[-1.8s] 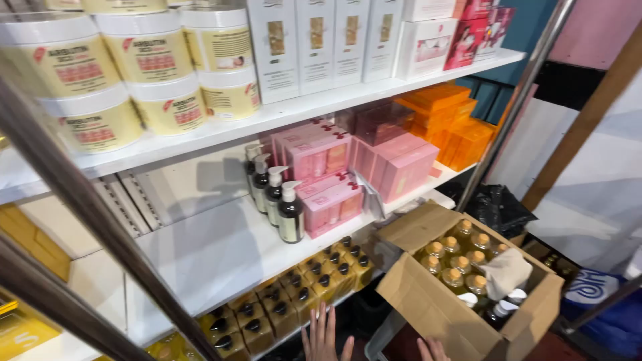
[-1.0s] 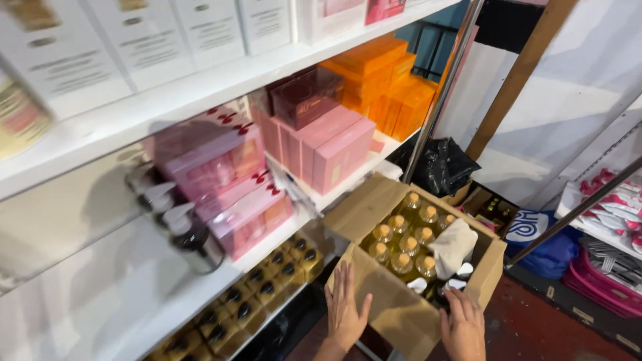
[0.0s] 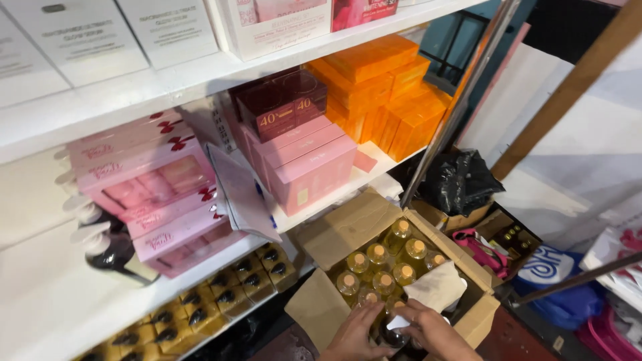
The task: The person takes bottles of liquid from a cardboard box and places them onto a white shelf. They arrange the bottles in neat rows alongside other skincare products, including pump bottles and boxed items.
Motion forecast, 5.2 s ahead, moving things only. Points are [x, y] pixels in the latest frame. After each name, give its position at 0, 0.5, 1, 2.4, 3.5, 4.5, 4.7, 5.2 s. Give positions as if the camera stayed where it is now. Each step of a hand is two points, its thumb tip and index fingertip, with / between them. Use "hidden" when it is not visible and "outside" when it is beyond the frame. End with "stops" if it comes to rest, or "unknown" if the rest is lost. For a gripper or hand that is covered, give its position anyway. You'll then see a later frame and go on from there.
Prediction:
dark pump bottle with pale green label: [393, 331] [390, 316] [380, 321] outside [44, 310] [33, 275] [30, 269] [26, 249]
dark pump bottle with pale green label: [417, 345] [417, 345] [417, 337] [357, 320] [49, 338] [57, 312] [39, 303] [33, 243]
left hand: [391, 354]/[381, 302] [411, 337]/[380, 299] [406, 342]/[372, 316] outside/[206, 360] [58, 332]/[1, 317] [28, 305]/outside [26, 301]/outside [31, 280]/outside
right hand: [404, 334]/[392, 312] [426, 326]/[423, 301] [421, 348]/[424, 328] [372, 301]/[378, 292] [22, 310]/[63, 292] [65, 341]/[67, 291] [54, 329]/[50, 279] [37, 271]/[58, 228]

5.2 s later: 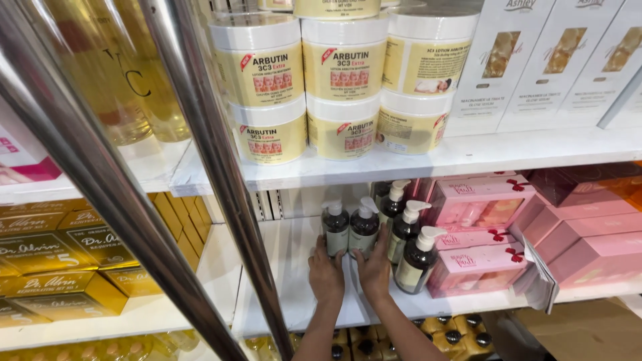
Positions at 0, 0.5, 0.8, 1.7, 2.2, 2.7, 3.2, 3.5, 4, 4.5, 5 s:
dark pump bottle with pale green label: [336, 230] [333, 223] [331, 222] [323, 209] stops
dark pump bottle with pale green label: [363, 229] [358, 214] [355, 213] [350, 204] stops
left hand: [343, 253]/[320, 236] [338, 245]/[316, 227] [339, 244]/[329, 238] [495, 347]/[483, 317] outside outside outside outside outside outside outside
right hand: [355, 249]/[386, 224] [350, 228]/[373, 210] [350, 234]/[366, 214] outside outside outside outside outside outside outside outside

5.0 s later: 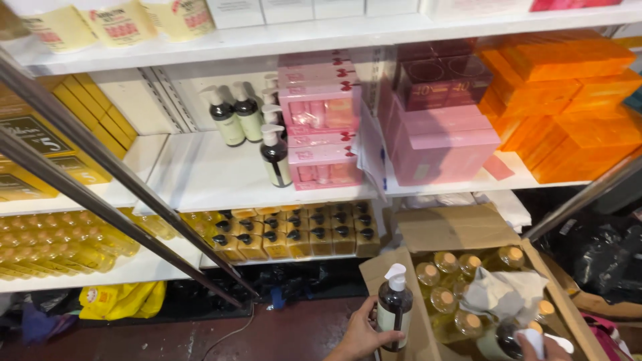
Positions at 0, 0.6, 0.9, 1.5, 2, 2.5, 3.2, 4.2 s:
dark pump bottle with pale green label: [393, 310] [243, 214] [214, 179] [221, 162] [223, 155] [222, 143] [227, 141] [227, 141]
dark pump bottle with pale green label: [507, 341] [341, 265] [231, 216] [218, 163] [239, 158] [249, 144] stops
left hand: [400, 335]/[389, 299] [257, 232]/[235, 209] [223, 192]/[199, 173] [227, 177]/[196, 155] [222, 171]/[207, 164] [218, 173]/[218, 160] [233, 182]/[214, 164] [460, 335]/[467, 310]
right hand: [520, 334]/[531, 331] [360, 257]/[379, 249] [246, 200]/[263, 191] [221, 153]/[234, 140] [239, 183]/[245, 176] [247, 180]/[252, 164] [351, 255]/[354, 240] [517, 345]/[537, 324]

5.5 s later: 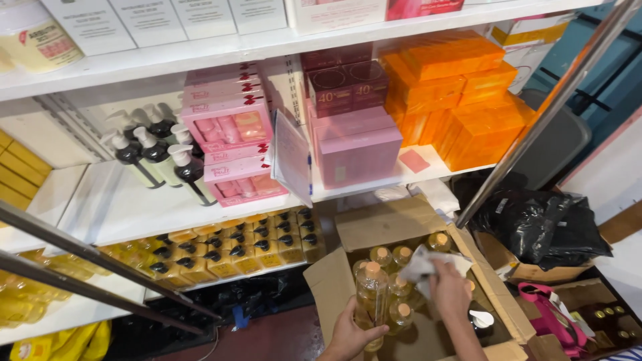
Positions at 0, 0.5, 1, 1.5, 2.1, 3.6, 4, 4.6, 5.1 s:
clear bottle of yellow liquid: [371, 301] [348, 308] [338, 317] [375, 316] [322, 314] hidden outside [81, 353] [97, 320]
clear bottle of yellow liquid: [400, 316] [400, 318] [396, 317] [421, 300] [348, 312] hidden outside [43, 336] [58, 308]
clear bottle of yellow liquid: [399, 288] [399, 288] [399, 288] hidden hidden [209, 324] [88, 334] [59, 326] [89, 287]
left hand: [387, 329]/[372, 297] [358, 336]/[343, 305] [343, 346]/[328, 314] outside/[373, 309] [295, 325]/[335, 315] unknown
right hand: [434, 277]/[433, 263] [396, 317]/[407, 290] [381, 315]/[401, 288] [405, 294]/[428, 279] [398, 270]/[390, 264] [221, 327]/[238, 300] [93, 335]/[120, 294] [53, 329]/[87, 301] [84, 288]/[111, 271]

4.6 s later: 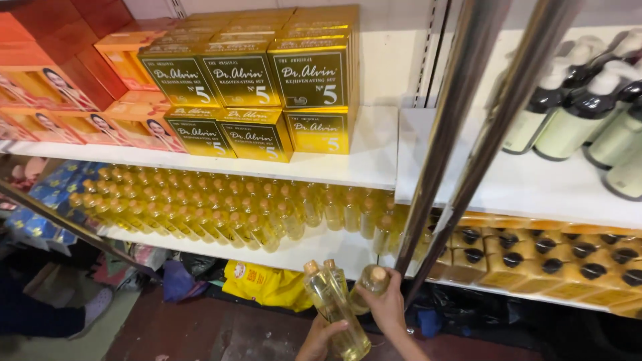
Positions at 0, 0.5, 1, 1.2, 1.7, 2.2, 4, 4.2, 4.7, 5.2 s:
clear bottle of yellow liquid: [336, 313] [321, 274] [323, 262] [327, 260] [351, 265] [348, 260] hidden hidden hidden hidden
clear bottle of yellow liquid: [339, 289] [318, 256] [316, 239] [316, 235] [335, 241] [331, 251] hidden hidden hidden hidden
clear bottle of yellow liquid: [369, 288] [357, 248] [356, 247] [355, 240] [356, 238] [356, 238] hidden hidden hidden hidden
left hand: [345, 324]/[347, 303] [330, 283]/[327, 268] [338, 271]/[322, 253] [343, 270]/[326, 250] [353, 276]/[342, 252] [336, 265]/[319, 264] [445, 345]/[419, 307] outside/[506, 310] outside outside
right hand: [359, 287]/[386, 268] [345, 245]/[373, 237] [351, 259]/[371, 243] [349, 253]/[368, 238] [340, 273]/[358, 258] [339, 268]/[360, 255] [429, 351]/[444, 334] outside outside outside

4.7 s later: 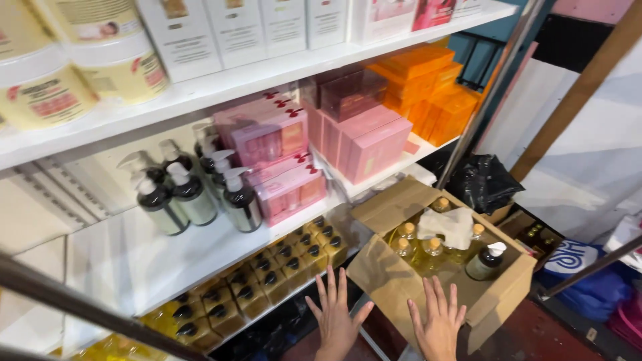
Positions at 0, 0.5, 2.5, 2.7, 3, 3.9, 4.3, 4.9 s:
clear bottle of yellow liquid: hidden hidden [357, 279] [323, 318] outside outside outside outside
left hand: [373, 304]/[339, 270] [402, 267]/[380, 231] [374, 279]/[342, 266] [338, 314]/[304, 302] outside outside outside outside
right hand: [409, 304]/[427, 280] [426, 250]/[437, 236] unknown

